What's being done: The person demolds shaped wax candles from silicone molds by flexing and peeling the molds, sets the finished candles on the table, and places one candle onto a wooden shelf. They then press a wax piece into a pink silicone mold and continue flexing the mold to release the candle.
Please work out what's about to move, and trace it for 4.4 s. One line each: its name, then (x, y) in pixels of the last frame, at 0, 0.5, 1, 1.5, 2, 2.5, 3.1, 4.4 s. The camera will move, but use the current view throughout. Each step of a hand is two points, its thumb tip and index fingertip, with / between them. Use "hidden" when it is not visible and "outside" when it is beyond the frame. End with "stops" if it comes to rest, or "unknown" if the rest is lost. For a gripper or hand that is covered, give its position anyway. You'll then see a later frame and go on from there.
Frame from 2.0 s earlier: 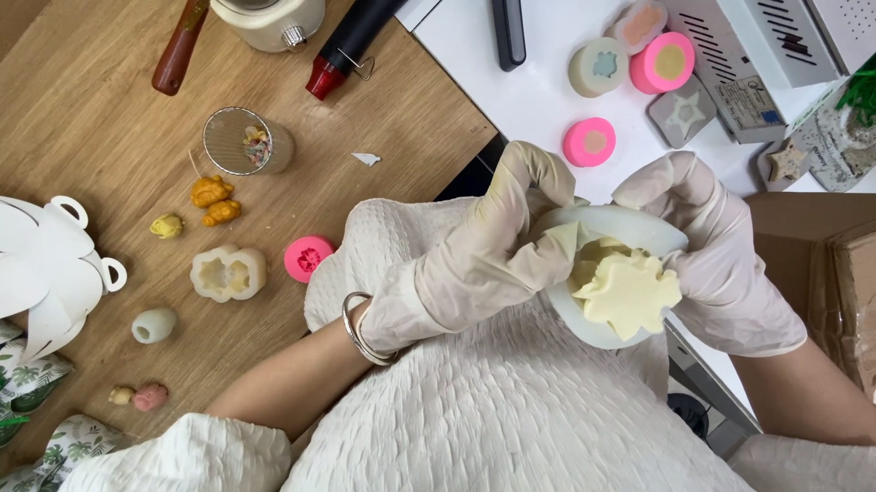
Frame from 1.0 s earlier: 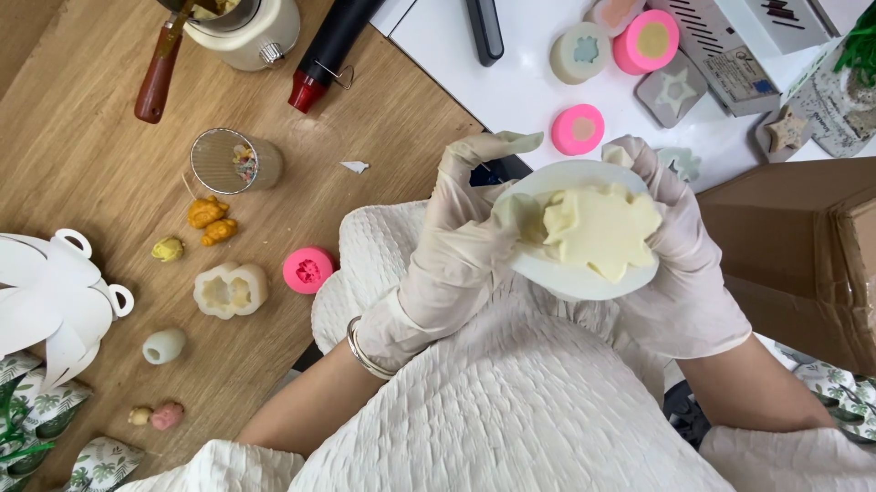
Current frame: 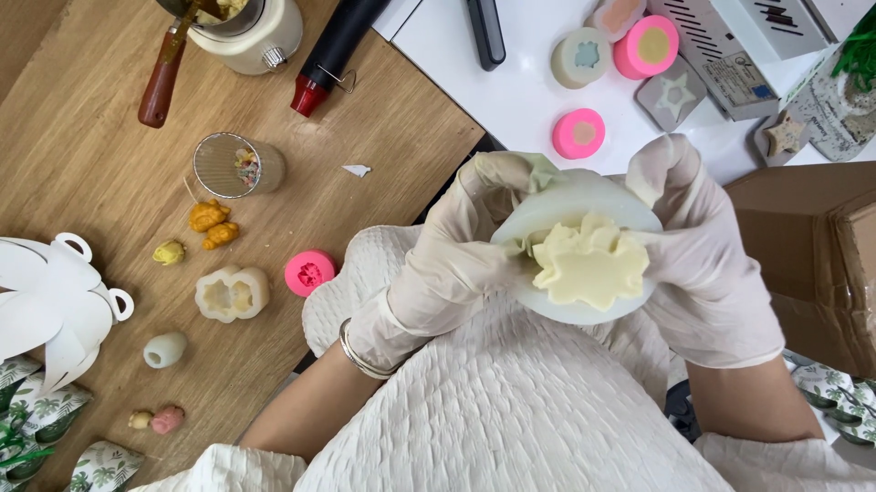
white round silicone mold: (578, 239) (544, 199) (422, 207) (397, 172) (425, 142) (436, 148) (476, 157) (397, 200)
cream flower candle: (590, 262) (547, 254) (380, 253) (298, 220) (320, 204) (330, 189) (353, 170) (321, 181)
left hand: (526, 265)/(527, 197) (510, 237)/(493, 179) (314, 207)/(377, 203) (290, 248)/(291, 186) (349, 257)/(265, 149) (350, 217)/(306, 159) (364, 184)/(328, 151) (357, 161)/(382, 165)
right hand: (627, 251)/(639, 198) (559, 231)/(601, 175) (431, 205)/(442, 169) (413, 170)/(424, 143) (435, 145)/(445, 131) (448, 148)/(455, 136) (489, 156)/(499, 142) (409, 176)/(403, 145)

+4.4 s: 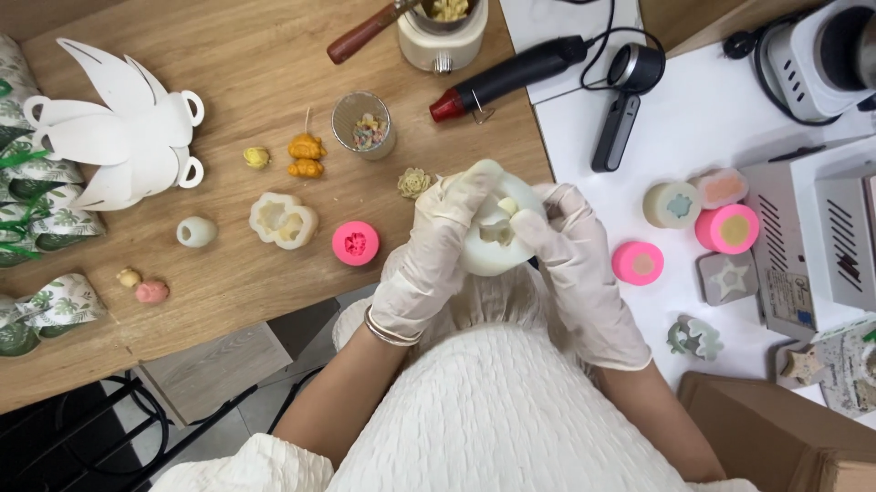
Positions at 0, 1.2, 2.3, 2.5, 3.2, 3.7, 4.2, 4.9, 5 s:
white round silicone mold: (497, 225) (422, 132) (416, 86) (409, 86) (371, 71) (413, 74) (430, 88) (429, 108) (430, 104)
left hand: (484, 179)/(497, 193) (414, 107)/(420, 115) (404, 79)/(400, 77) (406, 86)/(389, 78) (368, 73)/(364, 69) (386, 71)/(382, 82) (414, 79)/(397, 82) (425, 99)/(404, 100) (426, 93)/(401, 93)
right hand: (528, 214)/(528, 188) outside (429, 118)/(432, 101) (431, 101)/(432, 85) (386, 82)/(377, 59) (414, 116)/(417, 87) (431, 135)/(436, 104) (425, 166)/(437, 149) (427, 144)/(429, 124)

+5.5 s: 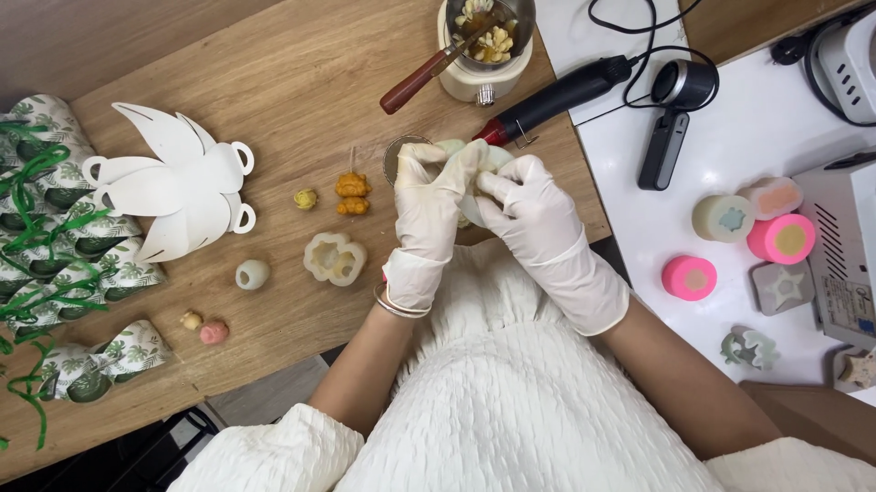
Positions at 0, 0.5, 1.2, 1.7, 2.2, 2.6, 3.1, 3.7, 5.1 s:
white round silicone mold: (479, 174) (468, 172) (436, 180) (521, 199) (577, 251) (623, 221) (631, 214) stops
cream round silicone mold: (723, 219) (723, 219) (723, 219) (723, 219) (723, 219) (723, 219) (723, 219) (723, 219) (666, 229)
blue-green flower candle: (731, 220) (731, 220) (731, 220) (731, 220) (731, 220) (731, 220) (731, 220) (731, 220) (677, 232)
left hand: (475, 155)/(446, 154) (471, 150)/(440, 150) (408, 158)/(380, 139) (475, 171)/(465, 133) (604, 247)/(583, 212) (634, 218)/(639, 195) (806, 378)/(801, 332) (778, 337)/(739, 328) (732, 240)/(708, 208)
right hand: (479, 201)/(481, 180) (475, 192)/(484, 182) (488, 58)/(492, 40) (559, 183)/(532, 176) (627, 253)/(621, 233) (852, 338)/(796, 296) outside/(854, 263) (758, 244)/(790, 231) (717, 261)/(811, 233)

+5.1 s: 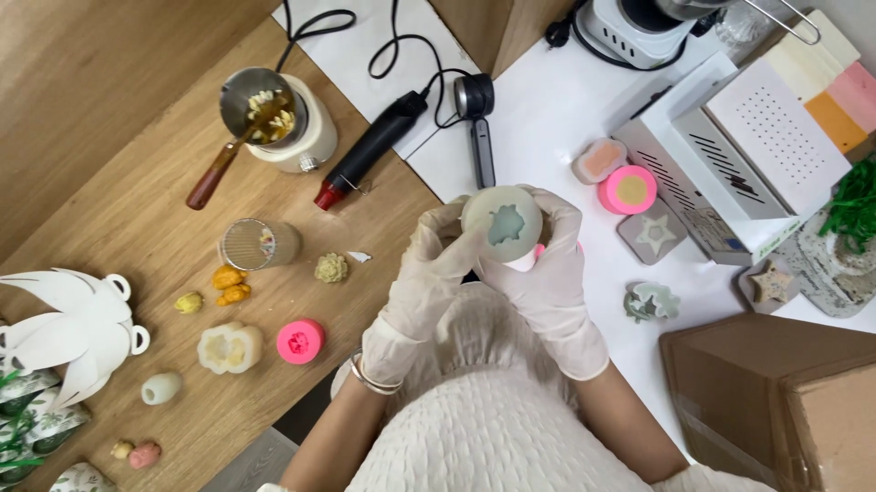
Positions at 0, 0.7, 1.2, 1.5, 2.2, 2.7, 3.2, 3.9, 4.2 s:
cream round silicone mold: (501, 224) (437, 248) (454, 253) (450, 237) (447, 252) (436, 233) (440, 257) (446, 264) (441, 268)
blue-green flower candle: (505, 224) (436, 250) (453, 252) (454, 242) (445, 255) (438, 238) (438, 259) (440, 265) (433, 269)
left hand: (473, 229)/(460, 207) (380, 255)/(387, 231) (388, 253)/(393, 241) (397, 251)/(392, 228) (401, 228)/(406, 227) (391, 218)/(396, 230) (397, 221)/(405, 230) (388, 219)/(388, 246) (381, 218)/(382, 247)
right hand: (476, 250)/(539, 199) (410, 243)/(415, 230) (446, 235)/(428, 225) (443, 228)/(421, 215) (436, 238)/(424, 229) (431, 239)/(427, 214) (426, 243)/(424, 235) (453, 244)/(440, 229) (450, 247)/(441, 236)

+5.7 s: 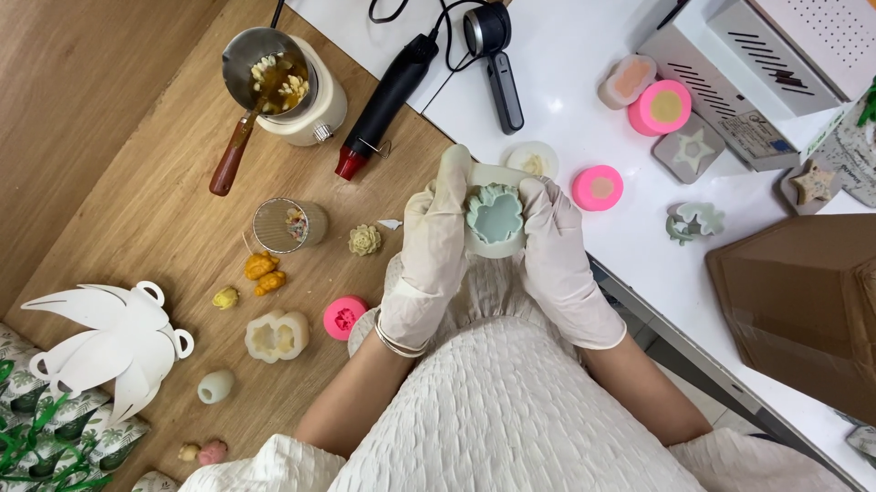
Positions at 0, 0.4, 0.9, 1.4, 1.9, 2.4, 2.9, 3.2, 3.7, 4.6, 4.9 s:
cream round silicone mold: (495, 212) (503, 215) (501, 209) (509, 211) (511, 223) (530, 205) (550, 187) (584, 191) (559, 213) (486, 223) (475, 209)
blue-green flower candle: (494, 215) (500, 215) (498, 200) (508, 189) (500, 217) (511, 212) (472, 224) (468, 226) (400, 192) (396, 208) (396, 208)
left hand: (450, 160)/(462, 192) (461, 167)/(480, 188) (451, 167)/(485, 177) (466, 174)/(466, 167) (477, 176)/(484, 168) (459, 193)/(492, 164) (440, 177)/(499, 168) (432, 177)/(496, 180) (425, 189)/(405, 187) (469, 225)/(474, 206) (461, 202)/(458, 195)
right hand: (535, 188)/(513, 180) (539, 186)/(518, 180) (532, 187)/(520, 170) (544, 191)/(530, 168) (527, 226)/(518, 165) (552, 213)/(542, 164) (554, 196)/(578, 148) (613, 188)/(610, 154) (589, 206)/(582, 177) (499, 204)/(479, 176) (491, 183)/(497, 151)

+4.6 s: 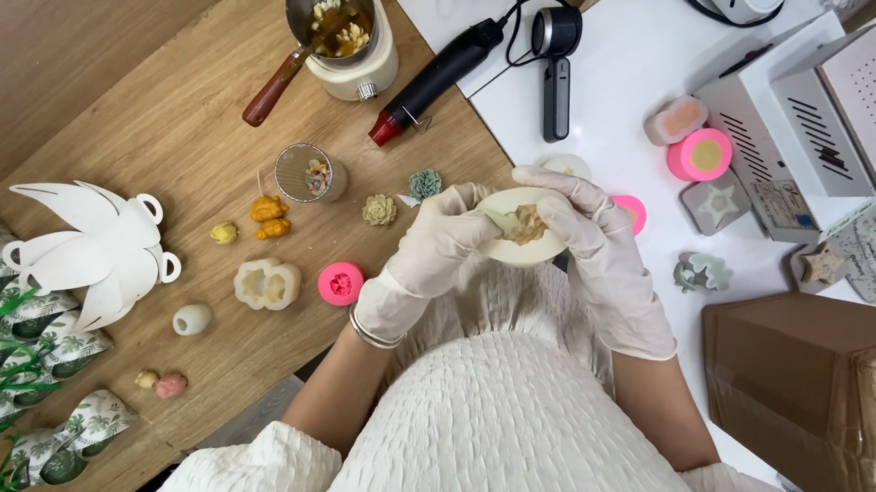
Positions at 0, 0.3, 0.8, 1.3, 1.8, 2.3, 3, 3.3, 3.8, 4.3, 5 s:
cream round silicone mold: (523, 225) (509, 210) (495, 196) (482, 193) (346, 224) (343, 188) (381, 186) (381, 179) (349, 177) (326, 192) (350, 177)
left hand: (504, 223)/(511, 206) (498, 199)/(494, 191) (473, 188)/(495, 172) (473, 193)/(470, 172) (327, 228)/(339, 214) (326, 196)/(333, 188) (393, 207)/(363, 181) (381, 209)/(354, 171) (346, 199)/(325, 172) (318, 201)/(319, 183) (341, 186)/(353, 163)
right hand: (546, 209)/(528, 177) (544, 187)/(561, 156) (507, 212)/(523, 189) (495, 202)/(501, 192) (358, 6)/outside (381, 96)/(364, 69) (396, 194)/(392, 181) (394, 192)/(399, 185) (354, 123)/(348, 120) (340, 78)/(330, 52) (369, 202)/(371, 182)

